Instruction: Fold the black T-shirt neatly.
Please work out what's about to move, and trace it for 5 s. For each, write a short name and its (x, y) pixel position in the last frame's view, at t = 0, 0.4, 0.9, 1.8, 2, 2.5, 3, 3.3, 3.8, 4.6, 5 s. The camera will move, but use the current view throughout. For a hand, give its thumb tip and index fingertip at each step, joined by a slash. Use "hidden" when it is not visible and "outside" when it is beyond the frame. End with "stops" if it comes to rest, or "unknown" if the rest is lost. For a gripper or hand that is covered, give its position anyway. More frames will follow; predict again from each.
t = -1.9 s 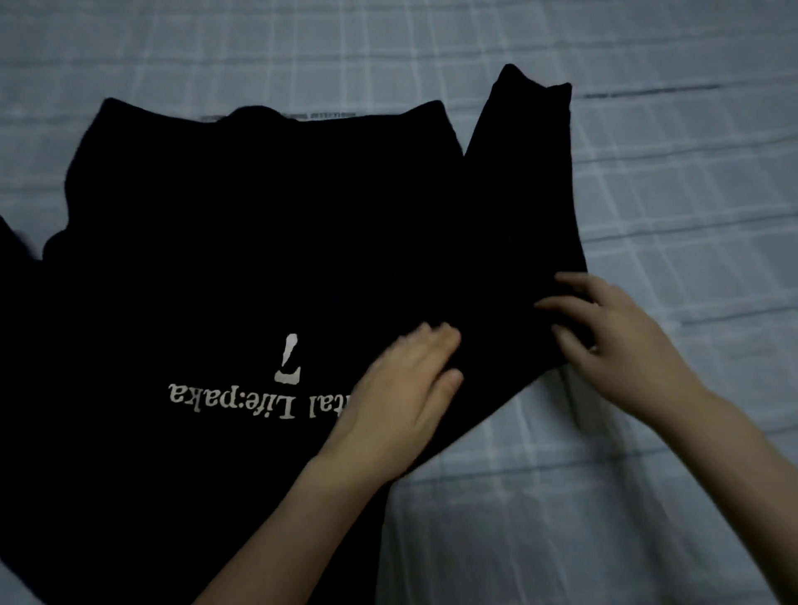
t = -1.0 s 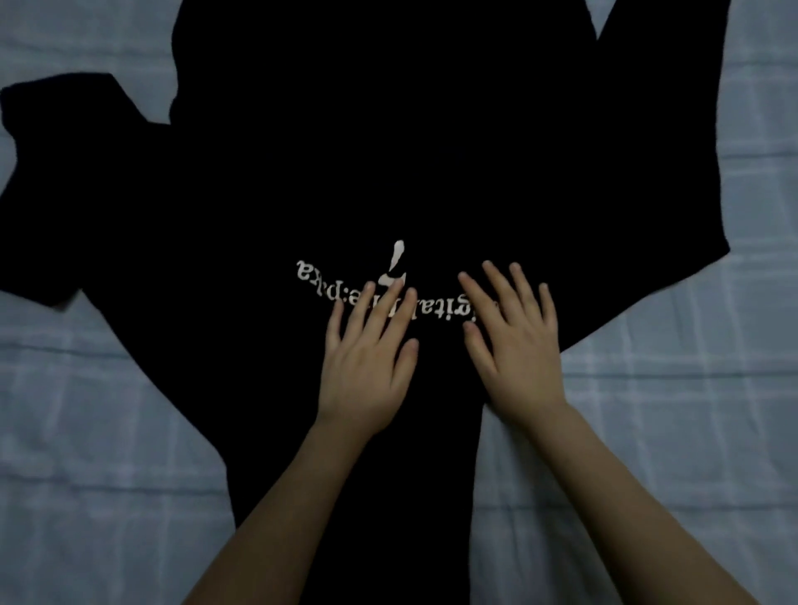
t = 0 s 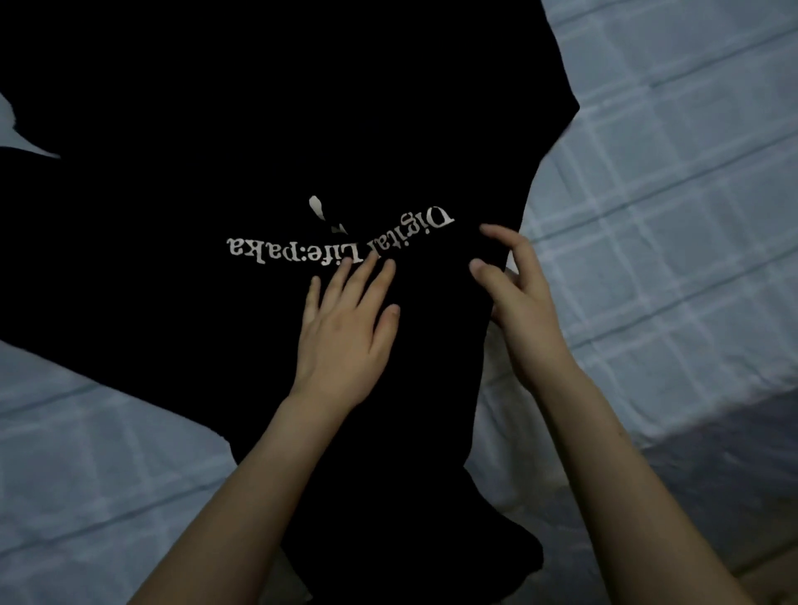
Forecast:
black long-sleeved shirt with white print: (318, 175) (316, 175) (317, 182) (317, 182) (317, 182) (71, 243) outside outside outside outside outside
left hand: (391, 301)/(386, 257) (386, 291)/(367, 245) (356, 301)/(349, 250) (91, 448)/(36, 404) outside outside outside outside outside outside outside
right hand: (468, 266)/(473, 241) (477, 263)/(498, 222) (393, 290)/(388, 240) (155, 492)/(155, 427) (82, 444)/(93, 378) outside outside outside outside outside outside

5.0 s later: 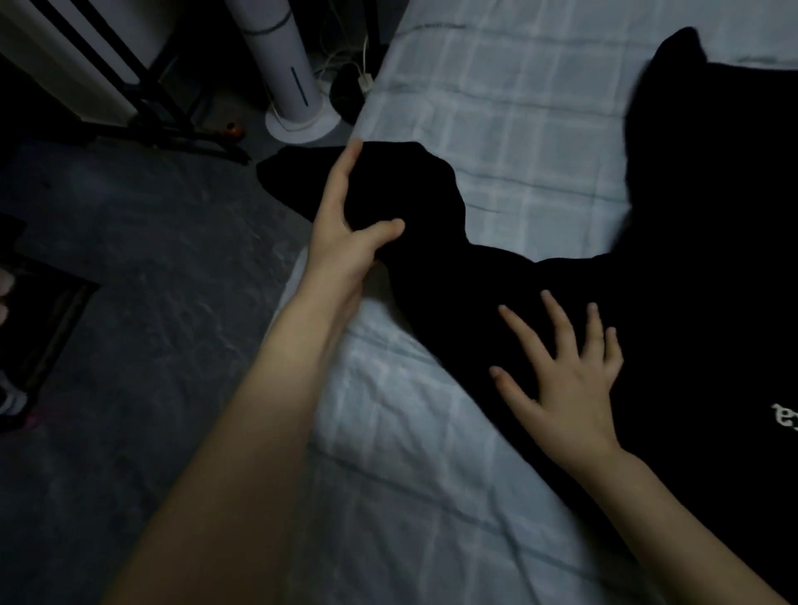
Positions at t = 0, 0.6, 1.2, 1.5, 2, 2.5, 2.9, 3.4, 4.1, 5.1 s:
black long-sleeved shirt with white print: (723, 331) outside outside outside outside outside outside outside stops
left hand: (404, 232)/(364, 149) outside outside outside outside outside outside outside outside outside
right hand: (497, 365)/(504, 308) outside outside outside outside outside outside outside outside outside

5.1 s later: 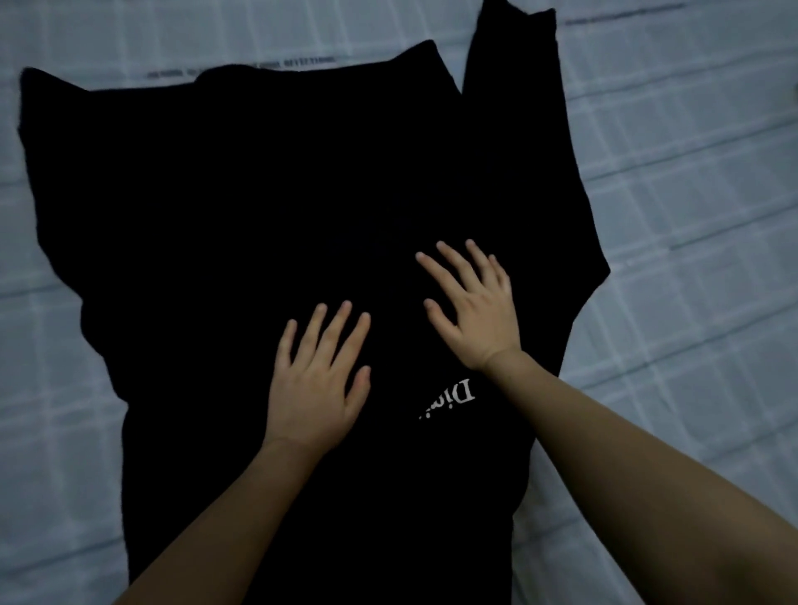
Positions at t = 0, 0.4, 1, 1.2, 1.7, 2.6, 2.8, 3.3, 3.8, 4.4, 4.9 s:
black long-sleeved shirt with white print: (324, 312) (324, 312) (356, 298) (415, 293) (429, 283) (631, 298) (548, 303) (629, 284) (544, 280) (355, 339) (329, 341)
left hand: (363, 367)/(359, 317) (360, 362)/(354, 326) (505, 246)/(494, 206) (552, 226)/(532, 187) (666, 269)/(640, 232) (794, 325)/(792, 282) (785, 347)/(760, 307) outside (731, 219)/(743, 181) (256, 224)/(205, 182) (167, 218)/(68, 136)
right hand: (429, 299)/(426, 254) (434, 298)/(427, 254) (566, 174)/(567, 132) (662, 193)/(664, 144) (662, 199)/(661, 152) outside outside outside (753, 272)/(774, 227) (457, 316)/(458, 244) (379, 299)/(368, 267)

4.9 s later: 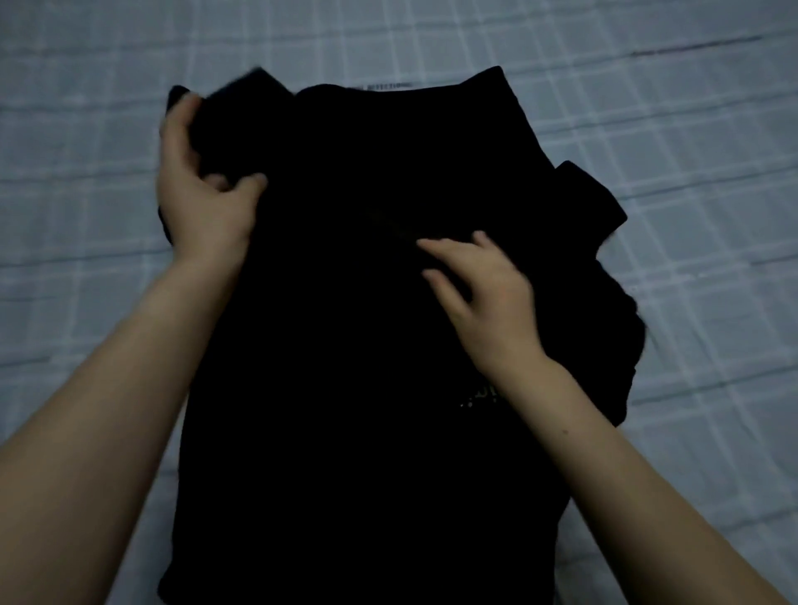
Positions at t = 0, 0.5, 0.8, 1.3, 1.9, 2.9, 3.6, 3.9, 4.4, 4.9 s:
black long-sleeved shirt with white print: (380, 318) (377, 312) (388, 324) (394, 329) (405, 323) (395, 325) (389, 353) (389, 353) (389, 353) (405, 442)
left hand: (261, 185)/(202, 115) (492, 348)/(471, 305) (606, 342)/(543, 298) (593, 336)/(554, 330) (572, 331)/(502, 302) (550, 349)/(501, 328) (352, 391)/(332, 339) (353, 466)/(345, 412) outside outside
right hand: (433, 270)/(425, 241) (590, 293)/(575, 260) (574, 296)/(561, 268) (576, 276)/(564, 263) (590, 262)/(585, 240) (589, 267)/(569, 240) (432, 442)/(407, 384) (411, 470)/(394, 414) outside/(467, 576) outside

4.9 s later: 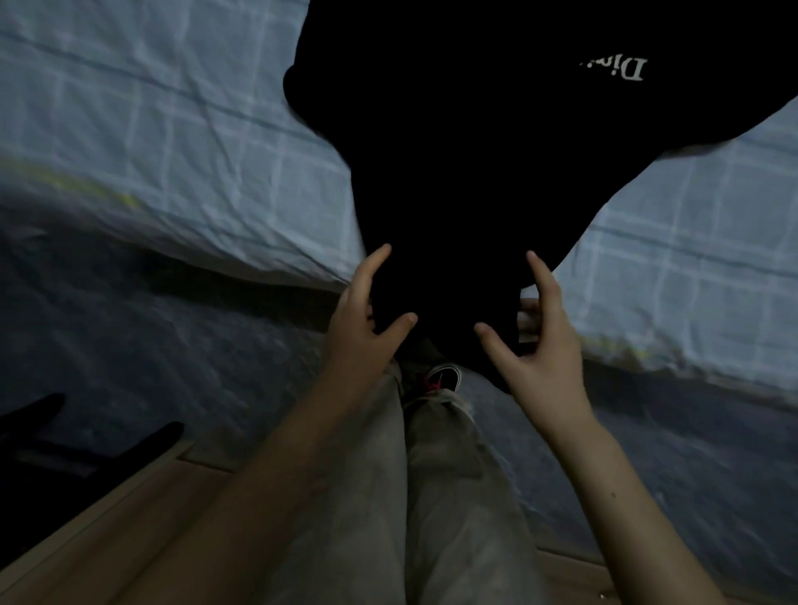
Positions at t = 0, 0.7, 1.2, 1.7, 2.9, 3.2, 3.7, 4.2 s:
black long-sleeved shirt with white print: (511, 81) outside outside outside outside outside outside outside
left hand: (412, 313)/(394, 250) outside (447, 15)/outside outside (454, 110)/(466, 58) (440, 119)/(395, 45) (430, 41)/outside (404, 187)/(374, 149)
right hand: (482, 325)/(529, 255) (562, 4)/outside (560, 39)/outside outside (586, 140)/(618, 101) (568, 143)/(641, 86) (591, 113)/(649, 70) (573, 231)/(625, 182)

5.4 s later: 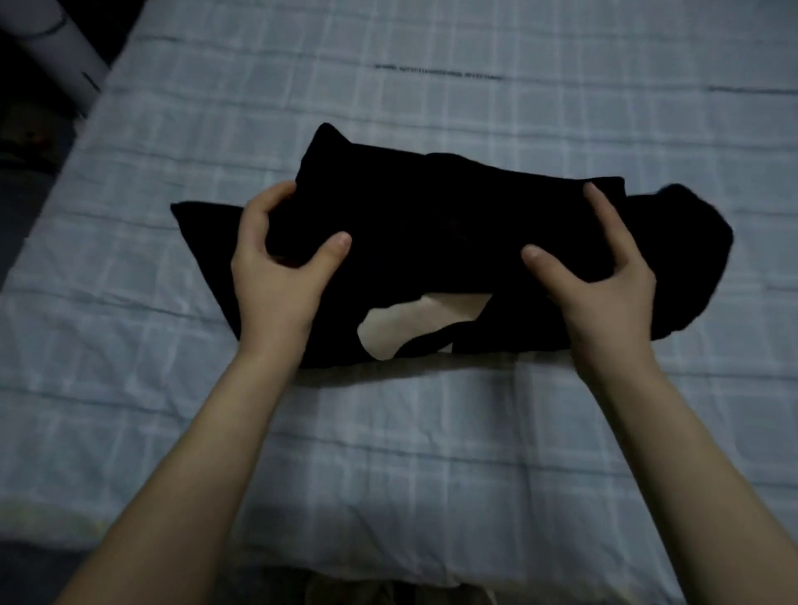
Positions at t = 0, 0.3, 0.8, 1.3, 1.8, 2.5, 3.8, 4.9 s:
black long-sleeved shirt with white print: (455, 256) (468, 230) (462, 230) (461, 235) (461, 235) (461, 235) (474, 241) (440, 236)
left hand: (345, 232)/(297, 184) (371, 168)/(333, 129) (401, 149)/(370, 114) (426, 213)/(424, 179) (408, 260)/(412, 222) (349, 325)/(360, 273) (441, 333)/(440, 271) (322, 262)/(285, 214)
right hand: (528, 245)/(589, 182) (517, 173)/(570, 123) (527, 185)/(573, 157) (484, 214)/(491, 184) (447, 276)/(458, 233) (462, 337)/(455, 293) (485, 337)/(482, 280) (382, 244)/(389, 208)

